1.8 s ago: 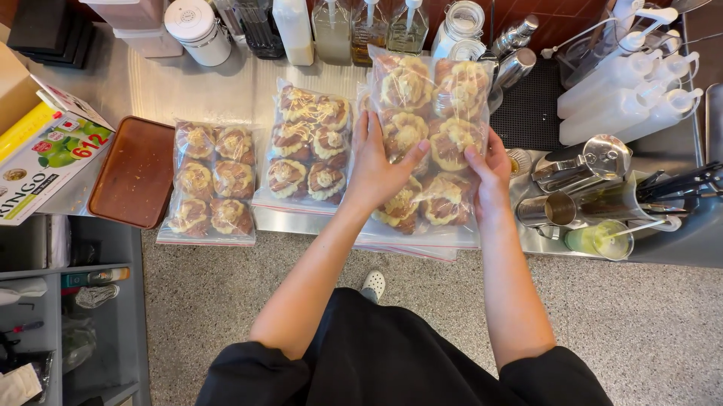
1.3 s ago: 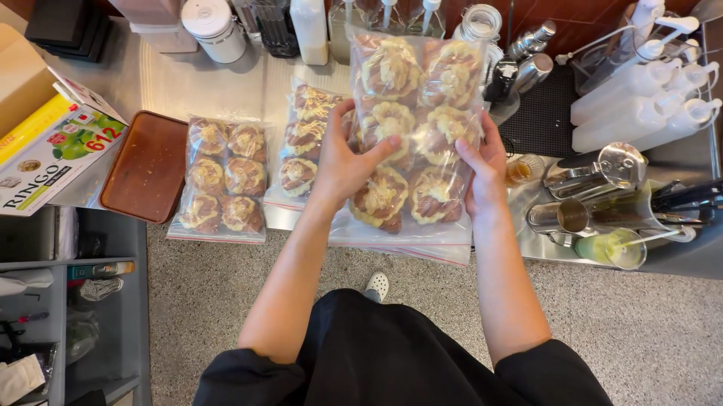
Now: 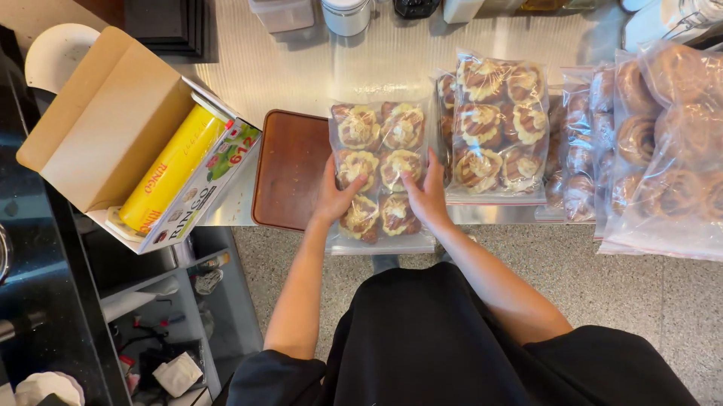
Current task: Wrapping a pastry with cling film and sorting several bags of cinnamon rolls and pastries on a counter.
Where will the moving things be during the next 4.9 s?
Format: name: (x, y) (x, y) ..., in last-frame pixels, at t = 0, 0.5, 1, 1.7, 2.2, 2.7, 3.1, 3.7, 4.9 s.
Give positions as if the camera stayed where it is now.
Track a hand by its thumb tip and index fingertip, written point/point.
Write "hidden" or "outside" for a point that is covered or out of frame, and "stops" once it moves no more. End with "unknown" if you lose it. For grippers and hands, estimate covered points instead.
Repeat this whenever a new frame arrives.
zip bag of cinnamon rolls: (681, 147) (681, 147) (681, 147) (691, 153) (686, 155) (427, 177) (381, 159) (377, 166) (390, 122)
left hand: (364, 176)/(340, 149) (357, 175)/(331, 157) (570, 166)/(546, 139) (700, 147)/(635, 129) (668, 170)/(621, 134) (416, 201)/(376, 161) (362, 174)/(340, 142) (344, 185)/(326, 165) (349, 129)/(351, 132)
right hand: (401, 171)/(430, 149) (407, 187)/(431, 157) outside outside/(713, 138) outside (464, 177)/(474, 137) (409, 162)/(426, 133) (420, 180)/(428, 162) (446, 121)/(437, 118)

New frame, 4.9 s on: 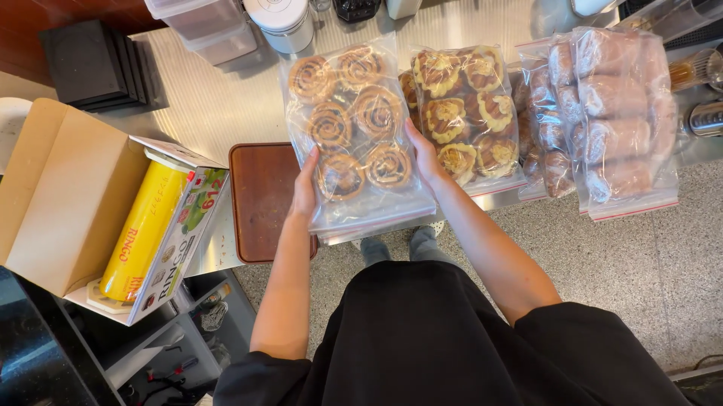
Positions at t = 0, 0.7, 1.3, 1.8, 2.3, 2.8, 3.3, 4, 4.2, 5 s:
zip bag of cinnamon rolls: (355, 133) (350, 112) (350, 105) (355, 104) (360, 105) stops
left hand: (313, 151)/(318, 149) (285, 152)/(304, 149) (327, 176)/(316, 167) (328, 131)/(310, 106) (348, 136)/(323, 102) (405, 215)/(404, 216) (465, 198)/(465, 199) (481, 187)/(481, 184) (491, 191)/(488, 184) (480, 197)/(483, 195)
right hand: (410, 121)/(402, 117) (408, 131)/(396, 127) (415, 166)/(412, 169) (426, 167)/(423, 169) (422, 173)/(431, 150) (481, 199)/(476, 201) (502, 185)/(498, 186) (511, 205)/(515, 192) (507, 197)/(505, 186) (499, 213)/(499, 197)

